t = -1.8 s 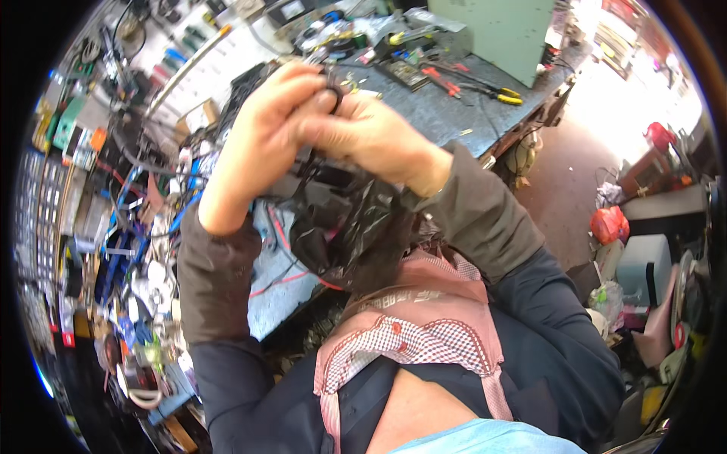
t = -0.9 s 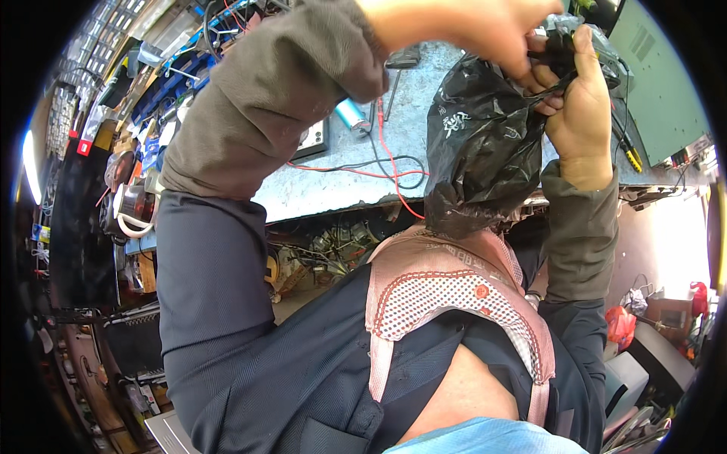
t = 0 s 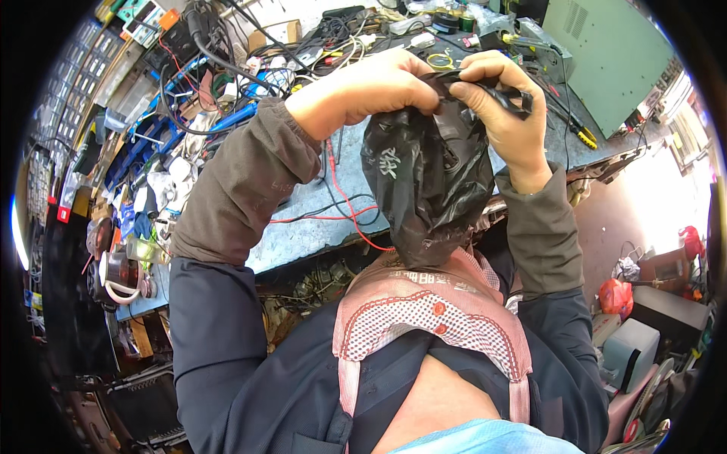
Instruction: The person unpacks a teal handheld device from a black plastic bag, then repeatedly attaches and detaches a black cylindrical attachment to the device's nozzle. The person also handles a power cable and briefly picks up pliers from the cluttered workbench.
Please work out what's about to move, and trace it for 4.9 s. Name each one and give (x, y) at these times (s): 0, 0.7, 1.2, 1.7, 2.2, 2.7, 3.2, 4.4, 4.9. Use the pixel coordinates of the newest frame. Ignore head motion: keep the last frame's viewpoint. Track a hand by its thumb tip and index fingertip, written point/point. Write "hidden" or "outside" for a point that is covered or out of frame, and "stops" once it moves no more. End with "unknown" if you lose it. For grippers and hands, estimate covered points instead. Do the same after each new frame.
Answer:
black plastic bag: (429, 170) (426, 172) (427, 171) (420, 172) (420, 156) (593, 136) (606, 89) (581, 86) (581, 86)
teal massage gun: (305, 145) (305, 145) (305, 145) (305, 145) (305, 145) (305, 145) (305, 145) (267, 142) (365, 118)
left hand: (430, 110)/(439, 110) (409, 92)/(419, 94) (419, 79)/(429, 83) (419, 69)/(425, 75) (372, 58)/(379, 78) (579, 185)/(593, 149) (450, 214)/(442, 188) (273, 150)/(271, 143) (352, 131)/(369, 88)
right hand: (457, 84)/(464, 81) (467, 86)/(454, 93) (453, 108)/(448, 100) (440, 97)/(447, 81) (433, 199)/(492, 121) (583, 194)/(599, 177) (622, 98)/(635, 93) (450, 172)/(451, 165) (397, 167)/(386, 159)

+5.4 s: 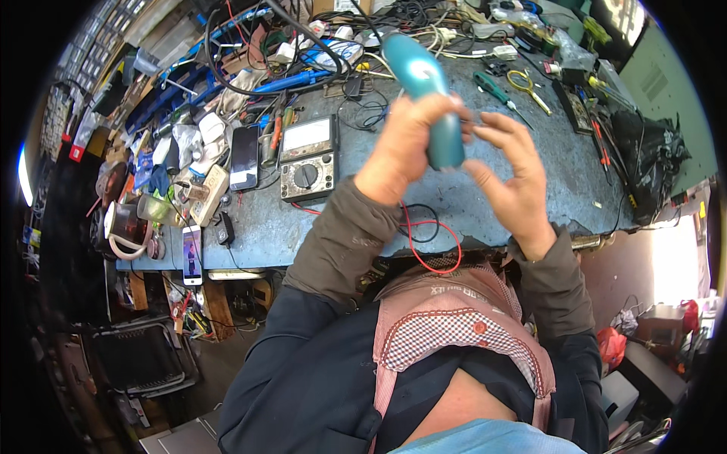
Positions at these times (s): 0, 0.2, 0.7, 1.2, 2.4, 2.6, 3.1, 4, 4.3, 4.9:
teal massage gun: (429, 93) (309, 68) (283, 74) (384, 67) (313, 85) (310, 88) (352, 84) (535, 140) (528, 135) (523, 135)
black power adapter with cable: (354, 87) (387, 91) (470, 110) (543, 138) (380, 99) (376, 89) (529, 115) (495, 173) stops
left hand: (452, 101)/(455, 98) (342, 67)/(341, 60) (312, 72)/(316, 62) (412, 102)/(411, 85) (326, 76)/(335, 74) (310, 77)/(325, 73) (360, 79)/(375, 80) (470, 142)/(477, 160) (465, 139)/(472, 156) (459, 130)/(472, 153)
right hand: (469, 164)/(479, 129) (437, 120)/(435, 97) (399, 55)/(393, 60) (599, 156)/(592, 151) (382, 114)/(378, 94) (376, 97)/(375, 81) (522, 123)/(532, 112) (481, 165)/(486, 166) stops

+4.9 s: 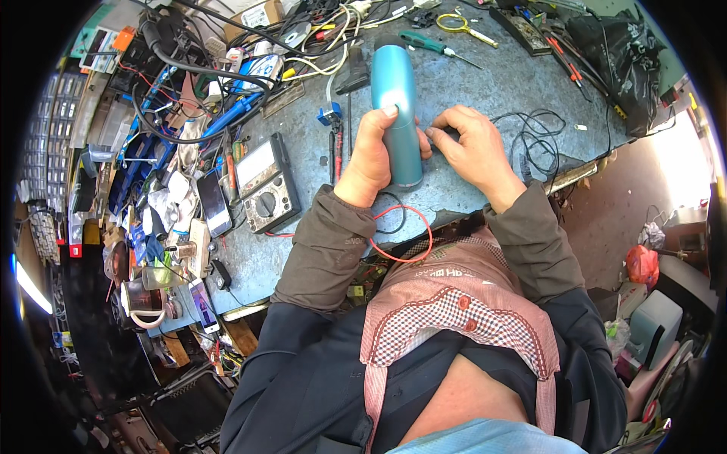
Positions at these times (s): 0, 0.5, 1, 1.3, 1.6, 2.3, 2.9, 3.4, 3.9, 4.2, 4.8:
teal massage gun: (395, 104) (385, 112) (434, 120) (393, 103) (333, 99) (313, 100) (346, 101) (352, 102) (375, 108) stops
black power adapter with cable: (448, 134) (446, 126) (455, 146) (455, 146) (455, 146) (453, 140) (433, 157) (437, 132) (416, 110) (407, 102) (412, 102)
left hand: (387, 106)/(418, 121) (349, 111)/(412, 129) (405, 142)/(436, 137) (365, 101)/(417, 111) (302, 94)/(359, 87) (287, 101)/(333, 84) (328, 97)/(371, 91) (341, 99)/(376, 93) (391, 103)/(393, 95) (402, 108)/(399, 100) (404, 112)/(391, 98)
right hand: (433, 133)/(440, 132) (431, 130)/(437, 122) (463, 110)/(451, 91) (455, 105)/(447, 85) (434, 124)/(434, 113) (433, 133)/(435, 122) (443, 138)/(422, 118) (436, 142)/(430, 112) (430, 122)/(413, 95) (425, 113)/(410, 88) (427, 116)/(431, 87)

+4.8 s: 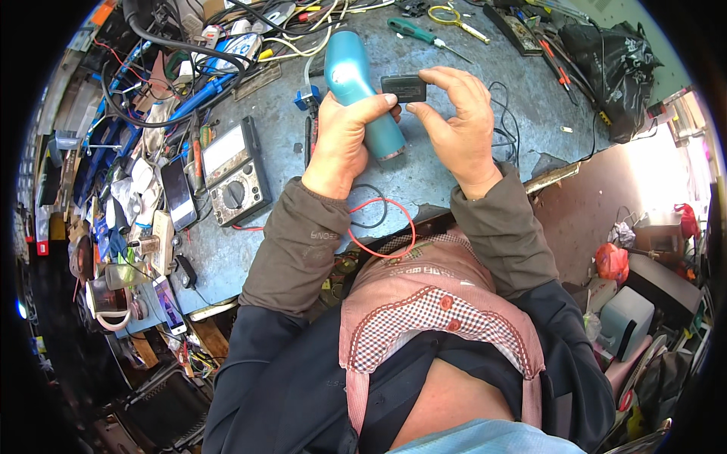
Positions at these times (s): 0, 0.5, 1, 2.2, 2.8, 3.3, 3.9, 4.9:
teal massage gun: (357, 91) (358, 91) hidden (357, 90) (351, 90) (340, 83) (402, 106) (374, 96)
black power adapter with cable: (403, 89) (404, 89) hidden hidden (402, 90) (400, 90) (489, 158) (553, 191)

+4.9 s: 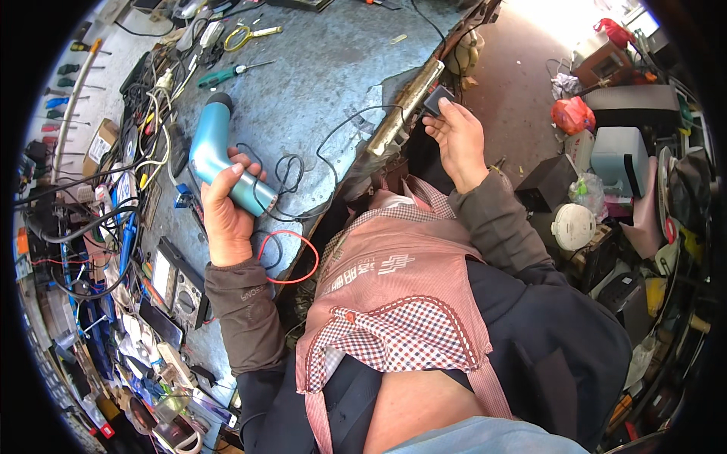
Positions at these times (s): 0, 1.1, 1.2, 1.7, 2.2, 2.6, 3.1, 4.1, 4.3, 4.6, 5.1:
teal massage gun: (214, 161) (180, 179) (178, 182) (181, 181) (182, 180) (181, 180) (179, 184) (162, 179) (158, 186) (152, 200) (144, 207)
black power adapter with cable: (438, 101) (411, 110) (411, 110) (413, 111) (413, 110) (414, 109) (424, 103) (438, 97) stops
left hand: (236, 168)/(234, 149) (168, 176)/(185, 161) (163, 180)/(179, 164) (155, 188)/(181, 163) (157, 188)/(182, 162) (158, 189)/(185, 164) (162, 185)/(189, 167) (198, 171)/(184, 164) (190, 173)/(176, 166) (152, 201)/(157, 180) (134, 222)/(145, 194)
right hand: (444, 100)/(436, 101) (288, 224)/(286, 215) (284, 230)/(280, 218) (229, 147)/(225, 152) (217, 172)/(224, 170) (217, 200)/(214, 195) (232, 216)/(229, 199) (281, 233)/(277, 232) (279, 234)/(276, 232) (277, 235)/(276, 233) (283, 231)/(278, 231)

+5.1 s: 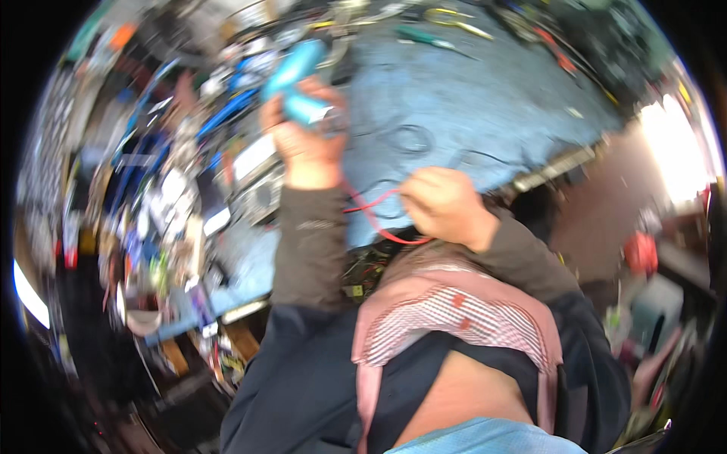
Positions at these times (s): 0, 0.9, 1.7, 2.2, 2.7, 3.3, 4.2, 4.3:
teal massage gun: (290, 91) (332, 61) (367, 81) (297, 79) (296, 83) (320, 64) (357, 47) (357, 47)
left hand: (270, 96)/(297, 82) (303, 115)/(355, 71) (331, 92)/(389, 77) (263, 86)/(320, 74) (275, 84)/(309, 79) (349, 75)/(310, 67) (397, 86)/(345, 59) (398, 86)/(346, 58)
right hand: (409, 198)/(407, 195) (479, 183)/(483, 186) (373, 85)/(393, 36) (346, 78)/(342, 77) (413, 44)/(408, 48) (366, 80)/(354, 73) (371, 81)/(361, 64) (371, 81)/(361, 64)

